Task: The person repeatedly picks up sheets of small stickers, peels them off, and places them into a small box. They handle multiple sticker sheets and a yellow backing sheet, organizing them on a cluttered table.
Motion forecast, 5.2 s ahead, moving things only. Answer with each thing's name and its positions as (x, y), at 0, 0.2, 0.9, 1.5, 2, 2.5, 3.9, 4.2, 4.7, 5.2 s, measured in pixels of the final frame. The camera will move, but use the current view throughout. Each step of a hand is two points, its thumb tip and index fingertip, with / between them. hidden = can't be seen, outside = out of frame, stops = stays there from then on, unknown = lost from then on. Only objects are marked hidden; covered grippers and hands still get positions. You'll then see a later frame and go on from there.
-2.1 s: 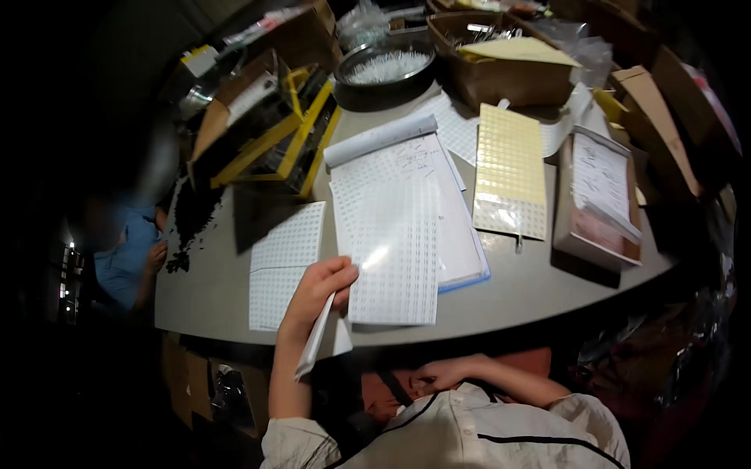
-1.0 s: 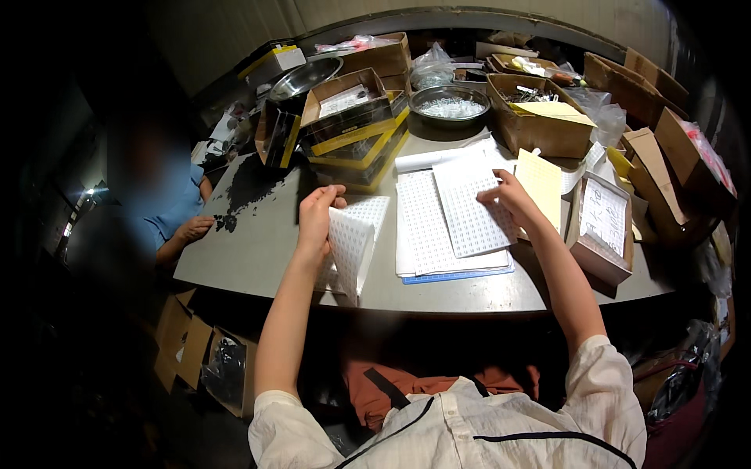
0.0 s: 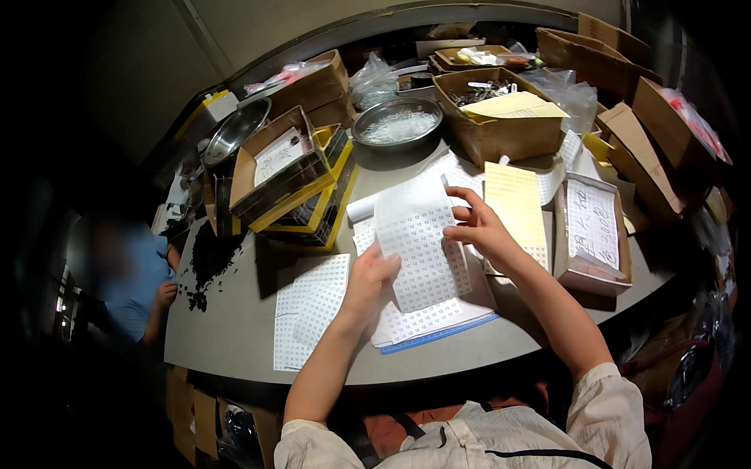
white numbered sticker sheet: (422, 244) (417, 237) (432, 209) (430, 212) (424, 214) (423, 220) (419, 227) (418, 232) (413, 239) (419, 257)
left hand: (400, 256)/(408, 241) (399, 259)/(405, 242) (407, 276)/(417, 256) (407, 274)/(416, 254) (409, 267)/(417, 261) (405, 263)/(413, 266) (398, 259)/(405, 271) (394, 257)/(400, 271) (385, 255)/(391, 269) (379, 255)/(386, 269)
right hand: (444, 230)/(444, 196) (447, 233)/(441, 208) (460, 212)/(457, 195) (459, 216)/(455, 197) (460, 219)/(452, 202) (455, 222)/(450, 202) (455, 233)/(445, 215) (451, 239)/(442, 219) stops

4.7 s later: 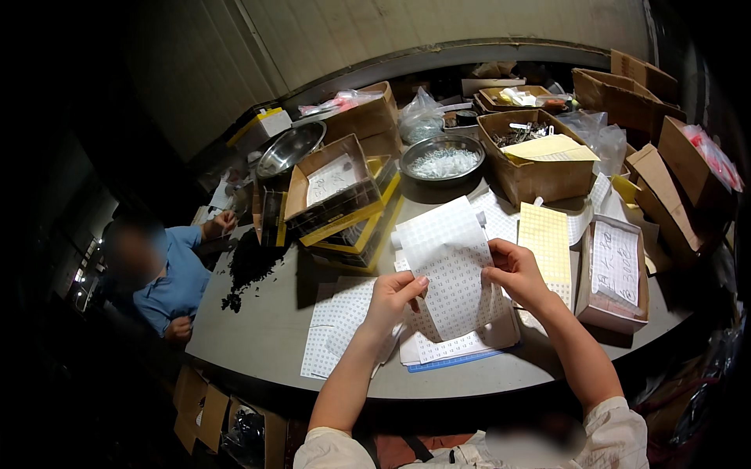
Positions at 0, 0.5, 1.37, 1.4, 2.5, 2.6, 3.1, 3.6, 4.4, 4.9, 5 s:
white numbered sticker sheet: (451, 269) (453, 288) (453, 298) (459, 299) (463, 313) (461, 314) (457, 310) (463, 310) (464, 333) stops
creased white sticker sheet: (352, 329) (352, 329) (352, 329) (352, 329) (352, 329) (352, 329) (352, 329) (352, 329) (352, 329) (377, 345) (382, 341)
curled white sticker sheet: (578, 223) (578, 223) (578, 223) (578, 223) (561, 226) (558, 227) (568, 195) (503, 248) (539, 220) stops
left hand: (425, 280)/(428, 293) (418, 280)/(424, 293) (416, 277)/(414, 292) (416, 279)/(415, 292) (420, 288)/(417, 300) (420, 288)/(418, 299) (416, 281)/(418, 293) (421, 285)/(421, 293) (390, 265)/(378, 255) (369, 328)/(339, 304) (366, 319)/(347, 306)
right hand: (484, 274)/(477, 255) (481, 272)/(474, 253) (520, 230)/(515, 222) (527, 226)/(523, 218) (549, 240)/(559, 219) (561, 231)/(574, 211) (567, 205)/(578, 186) (474, 297)/(468, 288) (484, 300)/(478, 264) (479, 291)/(473, 257) (477, 289)/(469, 255)

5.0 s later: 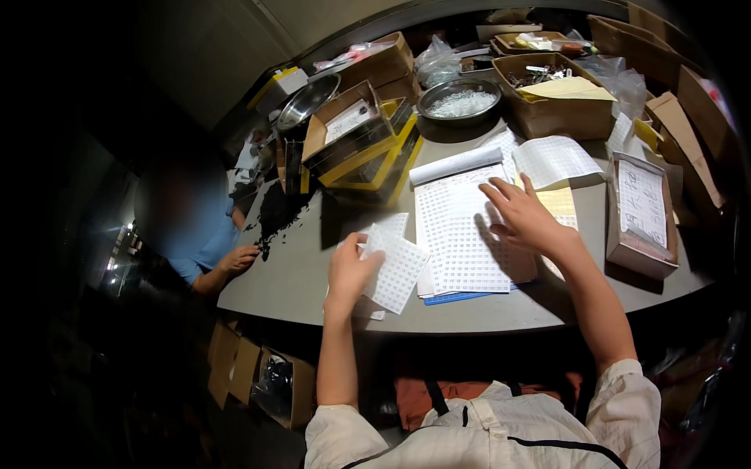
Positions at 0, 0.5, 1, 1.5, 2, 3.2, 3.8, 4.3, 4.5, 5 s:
creased white sticker sheet: (393, 267) (488, 213) (480, 188) (480, 232) (453, 233) (429, 229) (423, 216) (394, 201) (390, 205) (409, 198)
left hand: (386, 253)/(368, 242) (438, 201)/(435, 178) (434, 193)/(441, 181) (455, 227)/(464, 229) (437, 212)/(450, 219) (423, 204)/(430, 214) (417, 192)/(433, 195) (388, 186)/(406, 180) (381, 186)/(401, 177) (397, 189)/(422, 179)
right hand: (496, 224)/(485, 189) (501, 173)/(482, 180) (516, 163)/(509, 151) (540, 237)/(539, 204) (563, 354)/(558, 351) outside outside outside outside (479, 202)/(480, 183)

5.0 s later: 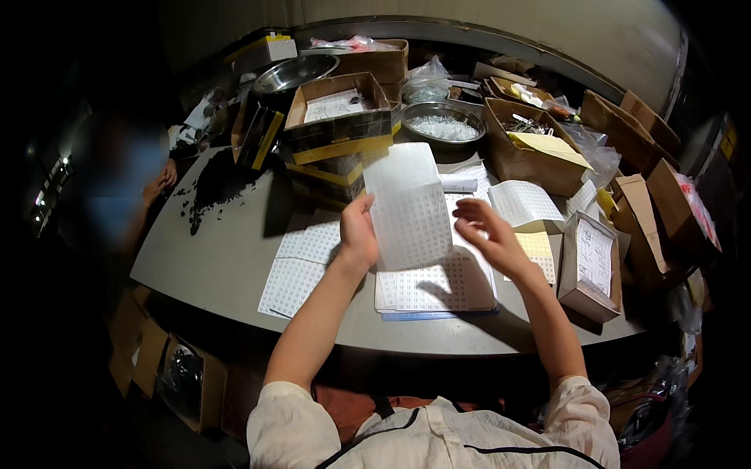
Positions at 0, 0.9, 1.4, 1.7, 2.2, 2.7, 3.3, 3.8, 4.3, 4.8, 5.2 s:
creased white sticker sheet: (407, 206) (465, 214) (461, 219) (455, 223) (454, 226) (449, 232) (433, 228) (427, 251) (436, 245) stops
left hand: (369, 193)/(394, 191) (425, 242)/(430, 246) (425, 246)/(429, 250) (422, 247)/(428, 247) (422, 244)/(427, 247) (419, 239)/(423, 242) (403, 224)/(401, 230) (427, 247)/(418, 250) (427, 245)/(427, 230) (421, 235)/(420, 228) (422, 236)/(419, 231)
right hand: (457, 228)/(457, 209) (496, 200)/(490, 197) (490, 204)/(483, 200) (486, 207)/(481, 204) (482, 210)/(478, 206) (478, 215)/(474, 207) (478, 215)/(479, 202) (446, 259)/(434, 222) (458, 246)/(454, 234) (450, 245)/(455, 236) (452, 246)/(457, 240)

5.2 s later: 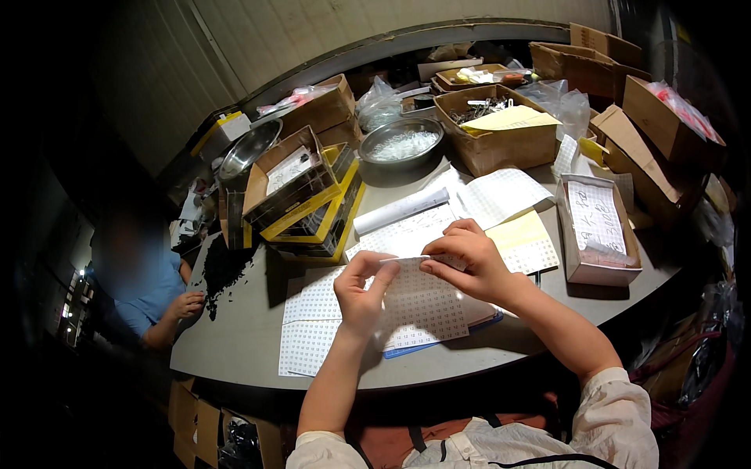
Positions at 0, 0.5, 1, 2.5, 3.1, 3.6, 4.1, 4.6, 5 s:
creased white sticker sheet: (410, 270) (412, 272) (413, 272) (398, 231) (402, 239) (396, 231) stops
left hand: (397, 268)/(394, 264) (375, 257)/(371, 254) (371, 254)/(371, 247) (386, 255)/(390, 246) (397, 262)/(396, 250) (393, 261)/(391, 248) stops
right hand: (428, 268)/(432, 260) (439, 248)/(442, 243) (445, 238)/(442, 237) (450, 247)/(439, 221) (450, 241)/(444, 223) (517, 241)/(506, 231) (524, 265)/(510, 258) (520, 264)/(509, 261) (519, 259)/(510, 253)

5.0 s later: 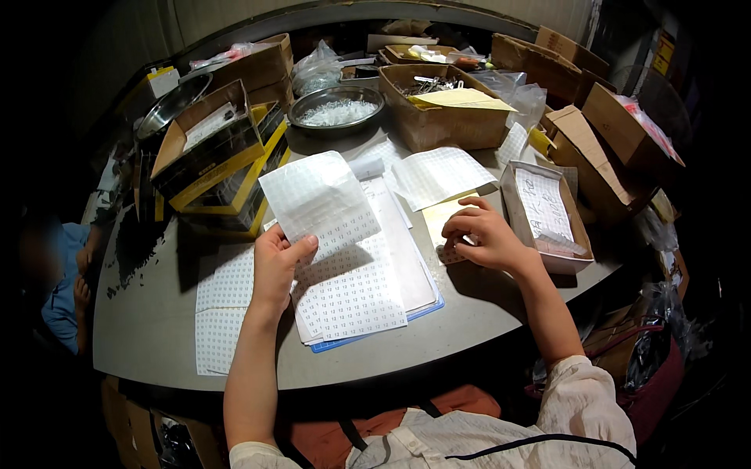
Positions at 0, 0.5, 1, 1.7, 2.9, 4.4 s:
creased white sticker sheet: (319, 205) (322, 206) (325, 207) (327, 213) (330, 219) (332, 219)
left hand: (315, 237)/(312, 225) (315, 238)/(311, 223) (317, 241)/(315, 225) (319, 244)/(318, 230) (298, 220)/(319, 226) (296, 219)/(317, 226)
right hand: (460, 243)/(450, 235) (460, 231)/(455, 221) (462, 236)/(454, 227) (459, 233)/(452, 227) (462, 231)/(451, 225) (460, 226)/(453, 216)

